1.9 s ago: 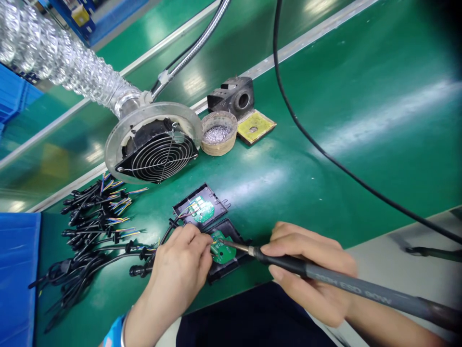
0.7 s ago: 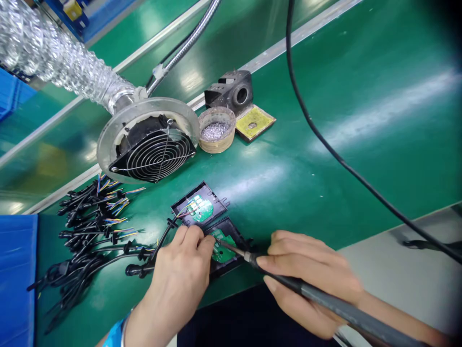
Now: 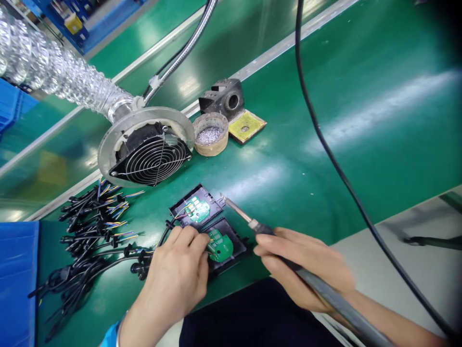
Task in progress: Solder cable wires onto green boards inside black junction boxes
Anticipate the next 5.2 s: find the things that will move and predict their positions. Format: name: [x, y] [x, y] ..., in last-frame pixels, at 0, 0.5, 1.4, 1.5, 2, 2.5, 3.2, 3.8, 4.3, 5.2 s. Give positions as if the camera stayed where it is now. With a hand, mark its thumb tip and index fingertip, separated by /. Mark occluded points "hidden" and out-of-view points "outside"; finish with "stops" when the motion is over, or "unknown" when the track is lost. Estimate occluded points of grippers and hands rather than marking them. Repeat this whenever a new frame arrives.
soldering iron: [307, 277] [287, 277] [332, 282] [337, 280] [327, 279] [314, 297] [336, 295] [319, 300] [340, 283] [282, 269]
short black connector cable: [142, 271] [147, 274] [148, 276] [149, 276] [149, 275] [151, 273] [150, 272] [150, 273] [149, 273] [177, 256]
left hand: [201, 249]/[209, 244] [211, 246]/[211, 250] [209, 245]/[214, 255] [208, 245]/[213, 255] [208, 247]/[213, 257] [207, 245]/[215, 257] [208, 246]/[213, 256] [210, 245]/[214, 254] [209, 244]/[213, 253] [169, 248]/[175, 220]
right hand: [267, 251]/[256, 242] [250, 244]/[238, 237] [278, 261]/[260, 244] [285, 267]/[262, 255] [275, 264]/[250, 256] [271, 272]/[252, 269] [290, 276]/[271, 265] [275, 275]/[253, 272] [295, 268]/[275, 257] [247, 244]/[243, 229]

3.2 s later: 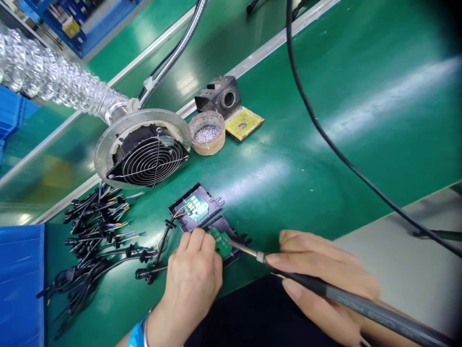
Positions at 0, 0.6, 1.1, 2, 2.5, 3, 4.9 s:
soldering iron: [332, 292] [315, 298] [335, 281] [279, 267] [273, 277] [240, 257] [235, 244]
black junction box with green board: [224, 243] [224, 243] [224, 243] [216, 248] [210, 258] [216, 279] [216, 279]
black junction box with green board: [196, 208] [196, 208] [196, 208] [196, 208] [223, 213] [198, 212] [198, 231]
short black connector cable: [151, 272] [151, 273] [150, 273] [177, 257] [184, 238] [171, 304] [171, 304]
bundled black power cord: [82, 294] [82, 294] [82, 294] [82, 294] [82, 294] [82, 294] [88, 272]
left hand: [207, 245]/[212, 255] [209, 244]/[213, 253] [208, 244]/[212, 252] [169, 248]/[174, 221] [197, 253]/[204, 258] [179, 260]/[168, 232] [30, 303]/[39, 287]
right hand: [287, 274]/[267, 263] [272, 273]/[249, 270] [292, 266]/[270, 256] [244, 242]/[240, 228] [231, 237]/[228, 228] [224, 238]/[210, 241] [215, 239]/[208, 242]

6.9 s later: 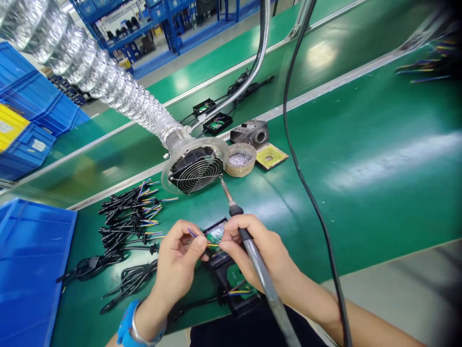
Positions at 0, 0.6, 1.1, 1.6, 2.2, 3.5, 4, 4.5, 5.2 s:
soldering iron: [258, 262] [268, 255] [262, 264] [301, 248] [286, 244] [287, 247] [283, 244] [285, 253] [289, 241]
bundled black power cord: [134, 280] [135, 278] [135, 280] [136, 273] [142, 267] [144, 262] stops
left hand: [207, 237]/[202, 243] [217, 237]/[213, 249] [222, 257]/[216, 252] [215, 233]/[208, 245] [216, 233]/[211, 243] [215, 230]/[215, 239] [215, 230]/[214, 240] [215, 230]/[214, 239] [215, 232]/[216, 235]
right hand: [225, 241]/[226, 233] [235, 241]/[231, 230] [231, 244]/[225, 241] [262, 232]/[247, 216] [256, 229]/[240, 218] [259, 245]/[239, 234] [258, 242]/[238, 234] [258, 243]/[240, 239] [269, 237]/[251, 224]

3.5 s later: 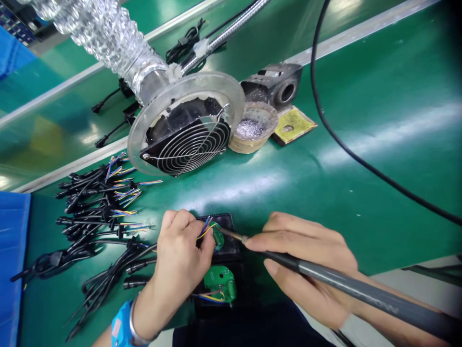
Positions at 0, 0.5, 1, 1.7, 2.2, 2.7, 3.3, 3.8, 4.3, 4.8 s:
soldering iron: [328, 277] [323, 273] [322, 284] [345, 280] [352, 281] [288, 275] [334, 284] [329, 285] [350, 282] [314, 273]
bundled black power cord: [105, 282] [106, 282] [107, 282] [103, 286] [108, 284] [111, 282] [113, 279] [114, 278] [110, 282] [105, 287]
left hand: [207, 226]/[207, 235] [207, 225]/[206, 236] [207, 225]/[206, 235] [208, 229]/[208, 231] [207, 227]/[207, 229] [209, 224]/[211, 226] stops
right hand: [272, 257]/[248, 247] [273, 255]/[247, 247] [272, 256]/[247, 252] [293, 253]/[275, 240] [288, 249]/[270, 233] [249, 243]/[235, 235] [275, 256]/[252, 242] [276, 255]/[249, 245] [301, 258]/[280, 242] [255, 236]/[256, 232]

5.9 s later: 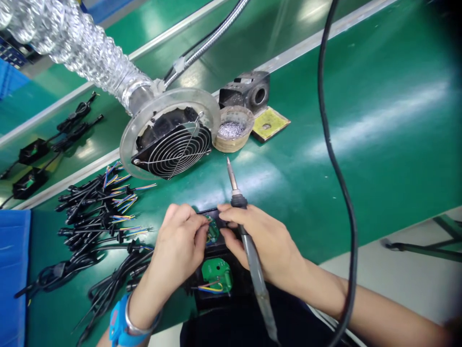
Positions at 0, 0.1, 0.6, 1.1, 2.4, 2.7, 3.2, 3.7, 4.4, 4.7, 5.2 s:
soldering iron: [253, 257] [251, 252] [252, 247] [326, 268] [309, 275] [296, 258] [268, 258] [268, 258] [264, 258] [260, 256] [317, 264]
right hand: [230, 227]/[220, 219] [230, 224]/[219, 218] [231, 221]/[221, 217] [278, 253]/[257, 235] [271, 256]/[250, 245] [257, 234]/[247, 214] [236, 227]/[225, 218] [237, 225]/[225, 218] [235, 228]/[223, 215] [233, 226]/[220, 215] [264, 248]/[244, 237]

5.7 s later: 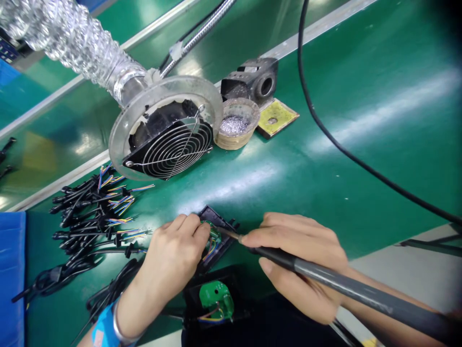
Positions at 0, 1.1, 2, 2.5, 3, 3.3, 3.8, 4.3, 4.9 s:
soldering iron: [328, 278] [317, 294] [354, 293] [264, 287] [241, 262] [239, 259] [242, 271] [235, 270] [252, 279]
black junction box with green board: [216, 302] [216, 302] [216, 302] [216, 313] [206, 292] stops
black junction box with green board: [213, 238] [213, 238] [213, 238] [205, 236] [200, 230] [197, 237] [194, 234] [188, 227] [190, 229]
bundled black power cord: [110, 297] [109, 294] [109, 288] [107, 311] [107, 311] [115, 295] [111, 300] stops
bundled black power cord: [51, 280] [51, 280] [51, 280] [51, 280] [51, 280] [51, 280] [50, 289] [32, 302] [41, 293]
left hand: [203, 231]/[202, 237] [203, 233]/[203, 244] [201, 231]/[200, 243] [206, 289]/[203, 262] [139, 293]/[128, 268] [97, 313]/[112, 295] [120, 250]/[130, 249] [144, 304]/[152, 304] [105, 251]/[113, 241]
right hand: [267, 252]/[244, 248] [270, 263]/[248, 261] [284, 250]/[299, 218] [233, 276]/[224, 256] [218, 257]/[208, 246] [217, 257]/[207, 245] [216, 251]/[205, 244] [219, 248]/[203, 243] [220, 255]/[212, 242]

